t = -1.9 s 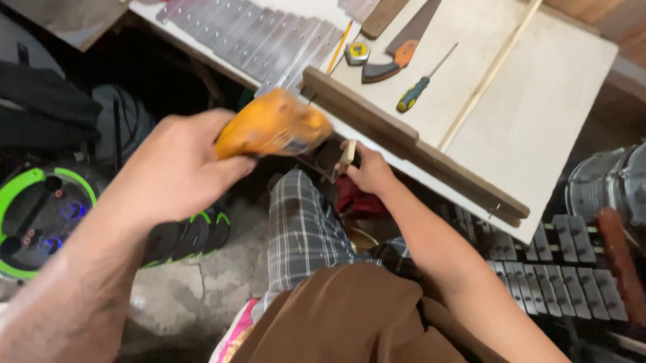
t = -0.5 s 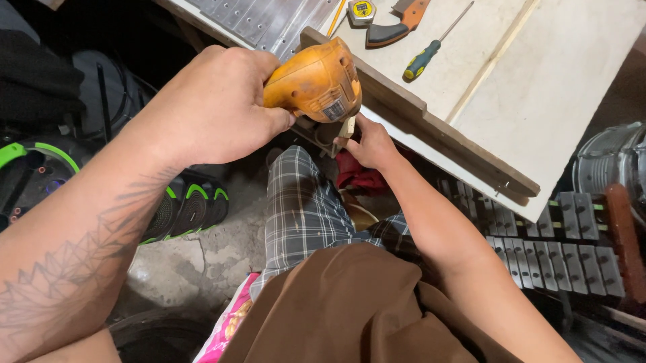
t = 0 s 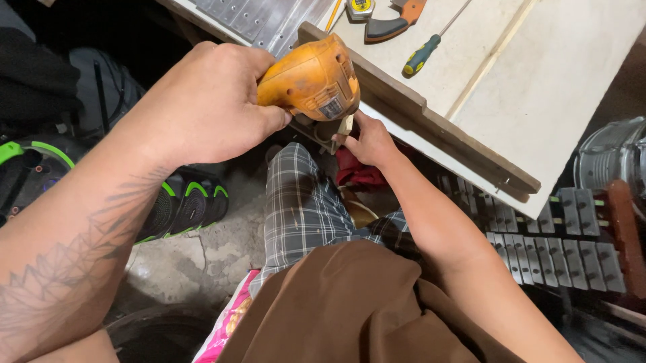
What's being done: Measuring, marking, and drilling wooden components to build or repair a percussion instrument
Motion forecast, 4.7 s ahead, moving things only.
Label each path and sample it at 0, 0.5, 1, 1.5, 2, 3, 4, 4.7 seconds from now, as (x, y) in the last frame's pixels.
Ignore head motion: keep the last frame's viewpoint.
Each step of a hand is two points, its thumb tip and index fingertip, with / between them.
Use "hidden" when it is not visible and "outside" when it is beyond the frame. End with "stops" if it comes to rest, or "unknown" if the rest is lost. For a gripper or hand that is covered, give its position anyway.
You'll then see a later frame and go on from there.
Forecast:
orange electric drill: (311, 79) (320, 75) (372, 60) (381, 57) stops
thin pale wooden strip: (342, 130) (340, 132) (339, 145) (339, 142) (340, 140) stops
left hand: (280, 116)/(260, 107) (283, 108)/(277, 82) (336, 114)/(347, 43) (335, 112)/(356, 40) (334, 103)/(351, 53) (332, 105)/(350, 49) (331, 119)/(349, 43) (338, 102)/(347, 52)
right hand: (336, 137)/(342, 116) (333, 138)/(340, 118) (340, 137)/(346, 127) stops

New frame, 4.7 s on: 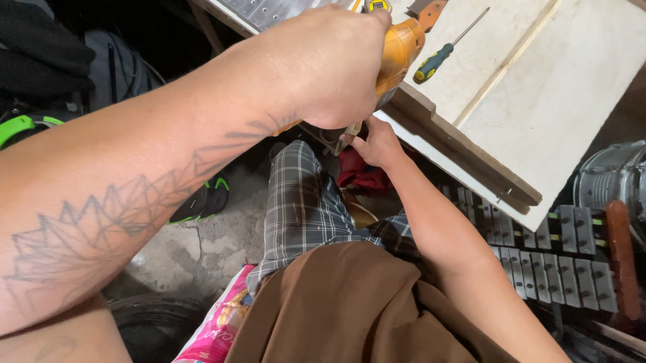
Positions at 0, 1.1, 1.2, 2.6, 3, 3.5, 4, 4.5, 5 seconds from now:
orange electric drill: (397, 56) (375, 74) (375, 74) (375, 73) (380, 74) (397, 76) stops
left hand: (353, 97)/(366, 49) (334, 103)/(344, 73) (335, 103)/(344, 73) (336, 98)/(344, 75) (339, 104)/(348, 76) (350, 130)/(370, 67) (353, 130)/(368, 71) stops
right hand: (343, 136)/(354, 128) (345, 137)/(349, 120) (345, 137)/(350, 121) (345, 138)/(350, 123) (344, 138)/(349, 122) (347, 136)/(370, 147) (348, 138)/(369, 147) (348, 138)/(367, 145) (348, 138)/(365, 143)

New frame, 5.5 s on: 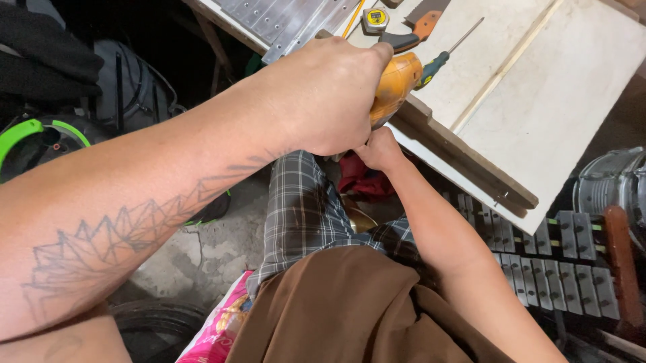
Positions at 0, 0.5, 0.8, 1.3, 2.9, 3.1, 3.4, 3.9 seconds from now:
orange electric drill: (394, 83) (388, 83) (161, 32) outside outside outside outside outside
left hand: (353, 130)/(366, 83) (365, 109)/(365, 78) outside (61, 14)/(60, 16) outside outside outside outside
right hand: (351, 142)/(366, 146) (350, 143)/(359, 139) (350, 142)/(351, 122) (359, 153)/(363, 135) unknown

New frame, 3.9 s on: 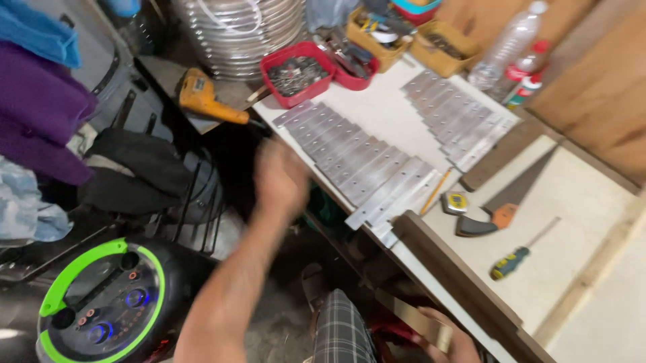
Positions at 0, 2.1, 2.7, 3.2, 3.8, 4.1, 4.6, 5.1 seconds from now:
thin pale wooden strip: (414, 319) outside outside outside outside outside outside outside
brown wooden board with attached strip: (495, 318) (495, 318) (495, 318) (495, 318) (487, 319) (498, 333) (507, 343) (513, 344)
left hand: (304, 164)/(307, 156) outside outside outside outside outside outside outside
right hand: (413, 339)/(416, 313) outside outside outside outside outside outside outside

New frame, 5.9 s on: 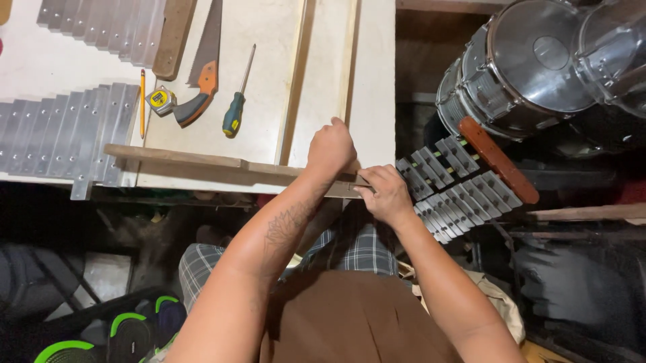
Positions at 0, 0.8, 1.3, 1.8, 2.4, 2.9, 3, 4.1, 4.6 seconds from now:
brown wooden board with attached strip: (244, 170) (247, 171) (247, 171) (247, 171) (246, 168) (243, 176) (243, 176) (247, 184) (246, 177)
green and yellow screwdriver: (238, 98) (238, 98) (238, 98) (238, 98) (238, 98) (238, 98) (238, 98) (240, 97) (209, 81)
left hand: (340, 146)/(332, 128) (317, 158)/(307, 138) (259, 178)/(268, 159) (311, 190)/(309, 182) (319, 174)/(314, 170) (352, 205)/(342, 207) (352, 207)/(343, 208) (235, 118)/(226, 109) (225, 117)/(215, 103)
right hand: (355, 188)/(357, 173) (370, 172)/(373, 159) (335, 127)/(358, 127) (348, 137)/(355, 152) (362, 191)/(359, 170) (365, 200)/(358, 190) (366, 201)/(358, 191) (365, 200)/(361, 193) (366, 190)/(363, 180)

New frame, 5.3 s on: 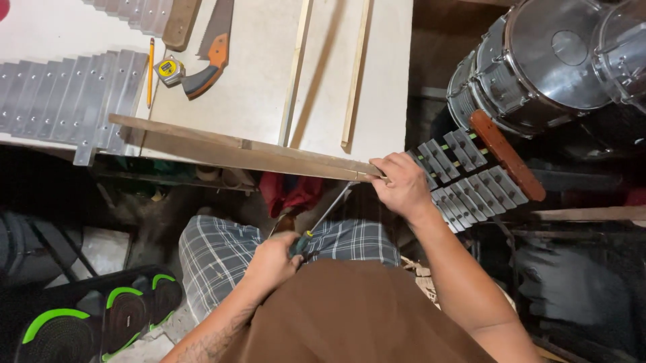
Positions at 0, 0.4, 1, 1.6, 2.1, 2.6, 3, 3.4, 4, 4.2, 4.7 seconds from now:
green and yellow screwdriver: (317, 227) (326, 224) (324, 227) (328, 230) (331, 230) (327, 229) stops
left hand: (302, 258)/(301, 236) (313, 258)/(311, 236) (312, 260)/(309, 238) (323, 264)/(311, 248) (326, 263)/(317, 247) (325, 262)/(311, 250) (322, 262)/(310, 247) (319, 264)/(312, 246) (326, 263)/(312, 250) (323, 262)/(311, 251) (320, 263)/(319, 244)
right hand: (372, 175)/(371, 165) (371, 176)/(369, 167) (370, 177)/(369, 168) (366, 183)/(368, 173) (370, 186)/(366, 178) (362, 186)/(360, 178) (356, 191)/(355, 181) stops

